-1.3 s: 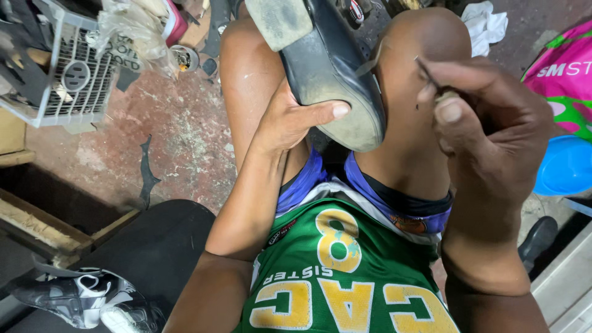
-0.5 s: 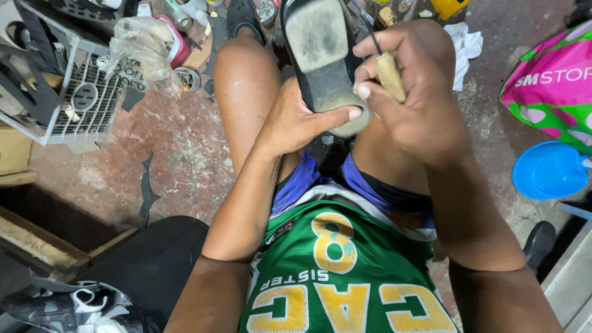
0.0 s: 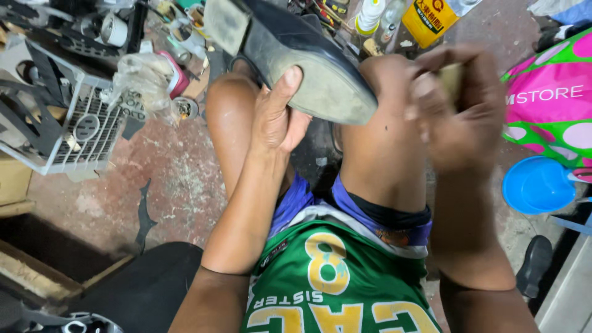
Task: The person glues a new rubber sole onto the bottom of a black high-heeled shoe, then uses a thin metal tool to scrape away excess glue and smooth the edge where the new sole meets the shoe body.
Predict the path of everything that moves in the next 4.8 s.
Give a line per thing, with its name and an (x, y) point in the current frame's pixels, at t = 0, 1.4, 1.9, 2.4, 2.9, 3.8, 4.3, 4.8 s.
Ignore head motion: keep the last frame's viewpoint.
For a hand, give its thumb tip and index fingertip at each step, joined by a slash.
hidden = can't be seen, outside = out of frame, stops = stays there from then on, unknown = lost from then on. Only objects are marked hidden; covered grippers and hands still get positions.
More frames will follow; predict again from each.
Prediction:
black high-heeled shoe: (291, 60) (310, 88) (303, 86) stops
thin metal tool with wooden handle: (448, 81) (383, 141) (391, 147) (381, 145) (377, 138) (376, 137) (373, 135) (372, 134)
left hand: (294, 76)/(308, 56) (324, 102)/(326, 91) (321, 102)/(323, 90) (320, 103)/(321, 89) stops
right hand: (423, 73)/(431, 68) (368, 136)/(379, 109) (385, 144)/(388, 125) (377, 142)/(374, 120) (375, 142)/(375, 120) (375, 142)/(375, 122) (372, 141)/(372, 119) (374, 140)/(372, 117)

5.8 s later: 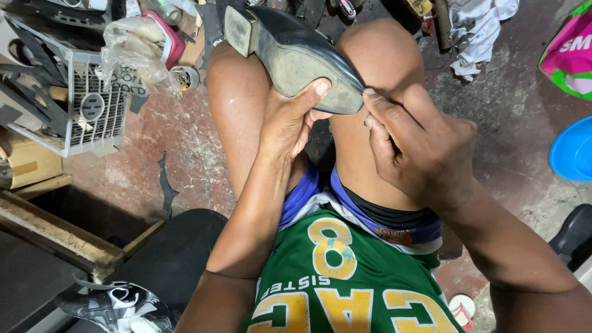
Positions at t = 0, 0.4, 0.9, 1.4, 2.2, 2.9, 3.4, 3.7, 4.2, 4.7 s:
black high-heeled shoe: (294, 58) (292, 59) (298, 65) (287, 59) (289, 54) (286, 55) (284, 55) (280, 52) (288, 57) (311, 80)
thin metal tool with wooden handle: (376, 117) (371, 114) (389, 112) (411, 95) (393, 127) (382, 126) (376, 119) (370, 113) (419, 81) (421, 84)
left hand: (323, 85)/(324, 65) (323, 83)/(323, 65) (329, 91)/(326, 69) (309, 95)/(306, 66) (320, 88)/(314, 62) (328, 92)/(317, 65) (328, 92)/(318, 65) (323, 86)/(316, 63) (311, 78)/(311, 55) (330, 123)/(331, 111)
right hand: (375, 115)/(370, 93) (370, 110)/(364, 87) (372, 106)/(370, 82) (372, 109)/(397, 78) (384, 119)/(379, 98) (377, 117)/(372, 98) (375, 114)/(366, 89) (367, 107)/(361, 83) (404, 83)/(407, 69) (385, 96)/(411, 71)

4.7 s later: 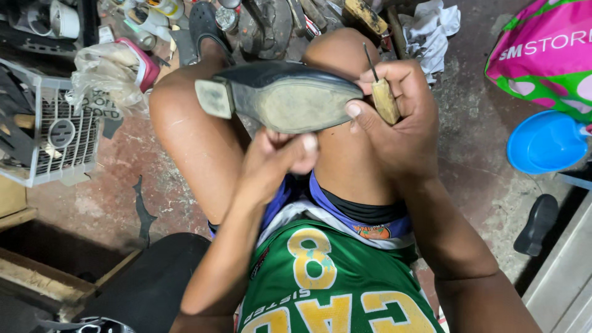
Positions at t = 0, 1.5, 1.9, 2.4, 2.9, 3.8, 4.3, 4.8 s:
black high-heeled shoe: (280, 95) (314, 104) (314, 104) (317, 103) (318, 104) (318, 106) stops
thin metal tool with wooden handle: (382, 93) (376, 138) (373, 138) (372, 137) (371, 136) (369, 132) (372, 130) (378, 122)
left hand: (304, 135)/(305, 123) (343, 121)/(317, 68) (345, 120)/(315, 68) (346, 122)/(315, 69) (348, 123)/(317, 70) (348, 126)/(318, 73) stops
right hand: (351, 105)/(371, 81) (367, 132)/(369, 106) (364, 134)/(368, 106) (360, 132)/(364, 105) (361, 129)/(363, 102) (359, 126)/(360, 98) (361, 123)/(358, 96) (369, 118)/(362, 91)

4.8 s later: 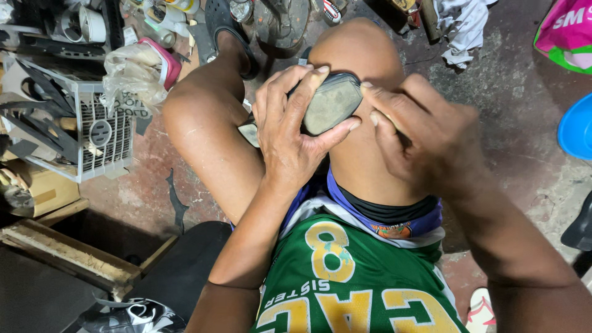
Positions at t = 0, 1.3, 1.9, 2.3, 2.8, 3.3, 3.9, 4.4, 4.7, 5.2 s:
black high-heeled shoe: (324, 105) (301, 109) (300, 138) (295, 140) (289, 135) (291, 133) (295, 135) stops
thin metal tool with wooden handle: (388, 118) (363, 87) (360, 135) (331, 153) (325, 155) (324, 156) (325, 155) (325, 154) stops
left hand: (357, 124)/(321, 71) (338, 122)/(287, 69) (300, 114)/(288, 88) (286, 112)/(278, 93) (276, 106)/(271, 92) (280, 107)/(275, 95) (284, 111)/(280, 101) (287, 113)/(283, 102) (288, 114)/(283, 100) (291, 118)/(284, 105)
right hand: (379, 114)/(369, 85) (329, 109)/(343, 82) (350, 128)/(346, 110) (325, 149)/(315, 123) (319, 153)/(306, 125) (318, 153)/(307, 126) (320, 150)/(312, 126) (319, 147)/(313, 124) stops

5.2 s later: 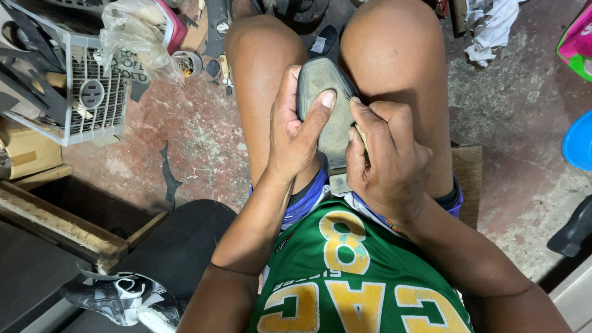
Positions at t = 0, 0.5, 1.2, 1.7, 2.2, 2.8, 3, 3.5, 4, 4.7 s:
black high-heeled shoe: (332, 118) (334, 120) (334, 119) (335, 123) (337, 125) (337, 127) (338, 127) (344, 132) (345, 130) (347, 138)
thin metal tool with wooden handle: (361, 134) (362, 134) (364, 131) (365, 131) (366, 132) (370, 130) (371, 128) (385, 119) (387, 109) (426, 87)
left hand: (330, 97)/(324, 82) (334, 101)/(326, 86) (340, 105)/(330, 89) (341, 109)/(331, 88) (345, 113)/(333, 89) (347, 115)/(335, 92) (347, 115)/(335, 88) (348, 119)/(337, 93) (348, 117)/(337, 95) (355, 129)/(349, 107)
right hand: (354, 129)/(355, 102) (356, 128)/(356, 101) (356, 126)/(356, 98) (356, 125)/(357, 96) (359, 126)/(358, 95) (364, 126)/(358, 92) (364, 124)/(359, 91) (382, 121)/(364, 92) (386, 114)/(367, 86) (394, 97)/(381, 73)

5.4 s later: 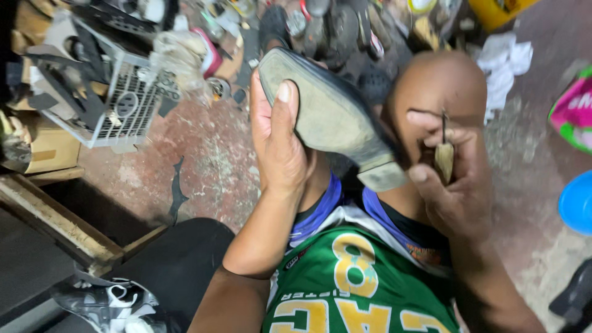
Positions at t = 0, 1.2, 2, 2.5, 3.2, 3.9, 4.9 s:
black high-heeled shoe: (328, 116) (433, 59) (335, 29) (332, 31) (336, 36) (345, 36) (346, 37)
thin metal tool with wooden handle: (444, 154) outside (378, 136) (366, 134) (358, 137) (368, 134) (367, 124)
left hand: (288, 89)/(289, 64) (382, 33)/(434, 46) (286, 6)/outside (280, 13)/(318, 0) (277, 22)/(314, 7) (286, 14)/(336, 0) (298, 22)/(331, 10)
right hand: (419, 162)/(435, 141) outside (365, 129)/(362, 107) (357, 125)/(354, 103) (351, 126)/(347, 106) (357, 122)/(353, 97) (355, 112)/(350, 91)

